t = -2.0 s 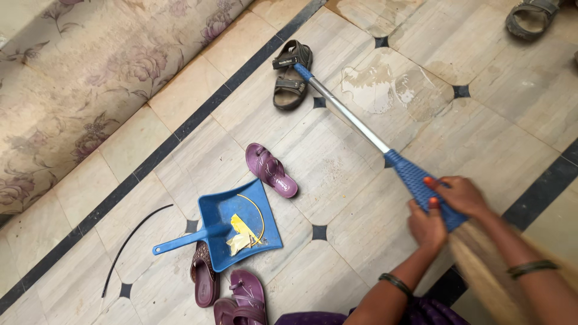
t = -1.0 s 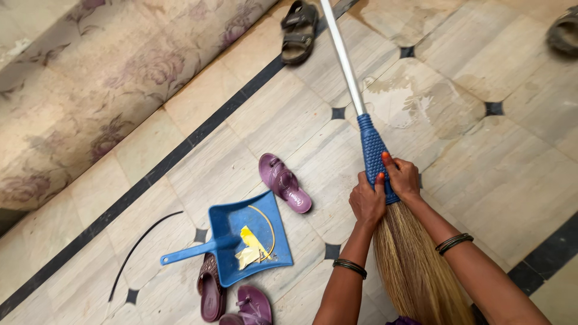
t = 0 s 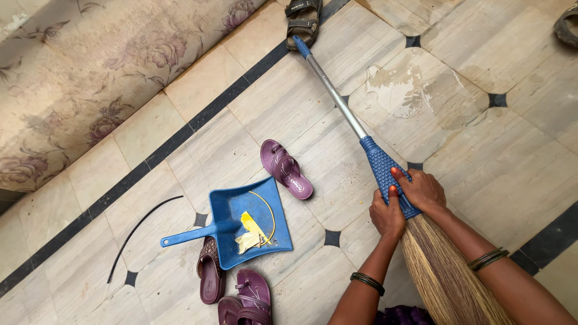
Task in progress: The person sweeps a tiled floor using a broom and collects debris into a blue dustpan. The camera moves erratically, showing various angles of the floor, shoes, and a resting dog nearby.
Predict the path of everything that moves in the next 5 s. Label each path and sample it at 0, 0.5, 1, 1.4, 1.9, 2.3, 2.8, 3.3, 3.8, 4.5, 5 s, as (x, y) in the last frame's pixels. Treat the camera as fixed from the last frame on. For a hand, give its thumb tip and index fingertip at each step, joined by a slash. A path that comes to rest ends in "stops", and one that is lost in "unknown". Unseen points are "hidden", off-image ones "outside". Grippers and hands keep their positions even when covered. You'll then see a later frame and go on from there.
grass broom with blue and metal handle: (387, 174) (348, 160) (354, 158) (379, 162) (358, 126) (349, 111) (357, 105) (416, 108) (466, 173) (466, 139) (439, 141)
black strapped sandal: (303, 22) (297, 17) (311, 16) (320, 8) (318, 2) (322, 5) outside (463, 20) outside outside outside
left hand: (392, 186)/(392, 196) (349, 168)/(348, 180) (355, 166)/(350, 179) (377, 170)/(376, 184) (357, 173)/(351, 176) (344, 156)/(341, 161) (353, 153)/(345, 168) (392, 165)/(377, 171) (418, 195)/(402, 195) (409, 160)/(388, 163) (381, 155)/(369, 162)
right hand: (391, 170)/(406, 189) (353, 156)/(364, 170) (370, 179)/(373, 194) (394, 184)/(401, 195) (372, 143)/(378, 151) (367, 154)/(373, 153) (371, 146)/(377, 153) (420, 162)/(412, 167) (439, 212)/(432, 218) (420, 189)/(424, 183) (404, 188)/(399, 191)

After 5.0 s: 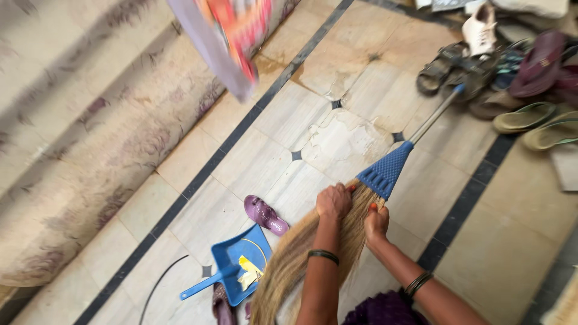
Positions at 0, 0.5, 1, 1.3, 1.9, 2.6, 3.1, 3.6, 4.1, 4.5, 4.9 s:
grass broom with blue and metal handle: (387, 170) (394, 184) (359, 243) (309, 251) outside outside outside outside outside outside (193, 314)
black strapped sandal: (471, 78) (454, 128) stops
maroon slipper: (222, 305) (222, 305) (222, 305) (222, 305) (222, 305) (222, 305) (222, 305) (248, 314) (242, 315) (184, 306) (194, 244)
left hand: (348, 190)/(341, 195) (341, 224)/(333, 231) (324, 272)/(314, 274) (299, 298)/(291, 305) outside outside outside outside outside outside outside
right hand: (372, 208)/(371, 209) (382, 238)/(379, 242) (359, 288)/(348, 281) outside/(329, 305) outside outside outside outside outside outside outside

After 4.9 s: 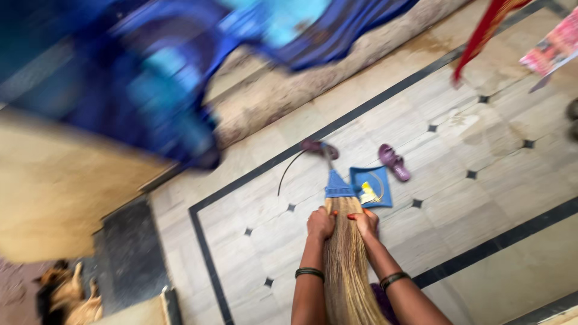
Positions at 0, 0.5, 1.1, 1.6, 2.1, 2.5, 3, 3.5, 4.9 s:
grass broom with blue and metal handle: (338, 184) (441, 162) (380, 189) (398, 236) outside outside outside (359, 283) (446, 167)
maroon slipper: (320, 149) (464, 56) stops
maroon slipper: (357, 255) (357, 255) (357, 255) (357, 255) (357, 255) (360, 289) (361, 284) (331, 228) (344, 123)
left hand: (335, 211)/(326, 212) (408, 181)/(398, 178) (373, 214)/(359, 216) (409, 280)/(396, 275) outside outside outside (377, 313)/(370, 312) (422, 200)/(414, 194)
right hand: (352, 210)/(351, 204) (415, 194)/(425, 188) (387, 218)/(385, 213) (422, 284)/(430, 254) outside outside outside (389, 324)/(381, 302) (424, 204)/(437, 197)

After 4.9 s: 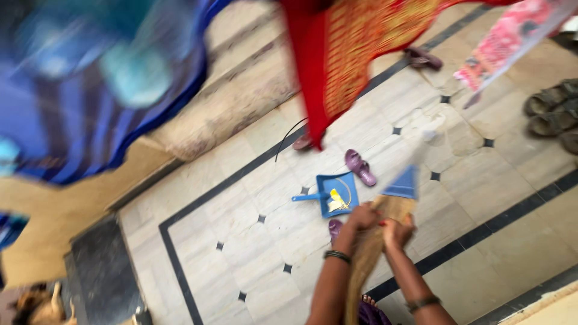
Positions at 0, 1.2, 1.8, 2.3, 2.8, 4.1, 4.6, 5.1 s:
grass broom with blue and metal handle: (403, 183) (365, 160) (367, 154) (411, 133) (395, 127) (435, 140) (434, 201) (445, 208)
maroon slipper: (303, 142) (385, 83) (559, 105) stops
left hand: (382, 216)/(375, 210) (350, 200)/(342, 191) (361, 183)/(352, 180) (379, 172)/(376, 161) (369, 160)/(365, 152) (389, 169)/(399, 156) (351, 196)/(362, 188) (369, 215)/(373, 202)
right hand: (383, 222)/(395, 213) (362, 214)/(369, 197) (374, 195)/(377, 183) (390, 192)/(403, 175) (386, 177)/(396, 163) (456, 206)/(454, 212) (518, 234)/(533, 215) (450, 236)/(446, 239)

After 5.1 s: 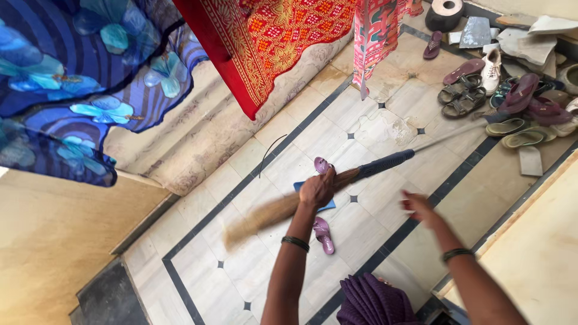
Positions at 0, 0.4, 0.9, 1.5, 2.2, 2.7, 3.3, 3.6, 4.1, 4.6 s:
grass broom with blue and metal handle: (384, 163) (375, 170) (360, 202) (365, 217) (381, 264) (367, 259) (379, 264) (347, 276) (379, 277) (391, 290)
shiny purple slipper: (323, 167) (323, 167) (323, 167) (336, 186) (346, 226) (351, 227) (375, 228) (408, 220) stops
shiny purple slipper: (323, 235) (323, 235) (323, 235) (323, 235) (323, 235) (323, 235) (323, 235) (323, 235) (323, 235) (349, 246)
left hand: (329, 184)/(330, 174) (363, 207)/(356, 210) (362, 235)/(360, 241) (367, 245)/(361, 239) (382, 288)/(376, 286) (372, 294)/(362, 286) (381, 295)/(377, 295) (363, 314)/(358, 310) (397, 323)/(383, 315) outside
right hand: (400, 189)/(400, 195) (378, 203)/(384, 196) (375, 223)/(384, 215) (382, 234)/(387, 232) (397, 281)/(402, 278) (387, 279)/(390, 267) (399, 280)/(401, 273) (371, 291)/(370, 283) (401, 298)/(401, 290) (415, 308)/(417, 303)

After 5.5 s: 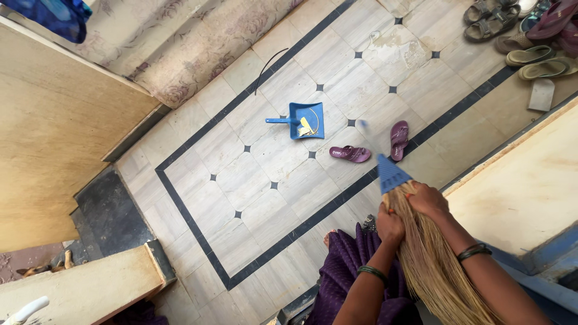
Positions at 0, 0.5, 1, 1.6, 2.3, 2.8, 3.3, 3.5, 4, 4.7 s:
grass broom with blue and metal handle: (391, 173) (375, 123) (360, 122) (325, 122) (334, 63) (349, 82) (347, 71) (346, 69) (346, 72) (323, 74)
blue dustpan: (306, 121) (306, 121) (306, 121) (306, 121) (306, 121) (299, 130) (299, 130) (296, 129) (275, 113) (265, 101)
left hand: (390, 211)/(384, 204) (362, 167)/(349, 158) (284, 150)/(288, 137) (247, 134)/(247, 125) (280, 131)/(275, 127) (272, 135)/(267, 121) (279, 143)/(275, 140) (285, 149)/(277, 148) (274, 143)/(265, 147) (273, 137)/(265, 144)
right hand: (409, 196)/(414, 184) (399, 167)/(410, 158) (461, 120)/(463, 89) (427, 108)/(433, 103) (366, 116)/(373, 113) (378, 138)/(385, 132) (381, 126)/(388, 121) (375, 116)/(386, 123) (380, 116)/(394, 126) (337, 125)/(336, 130)

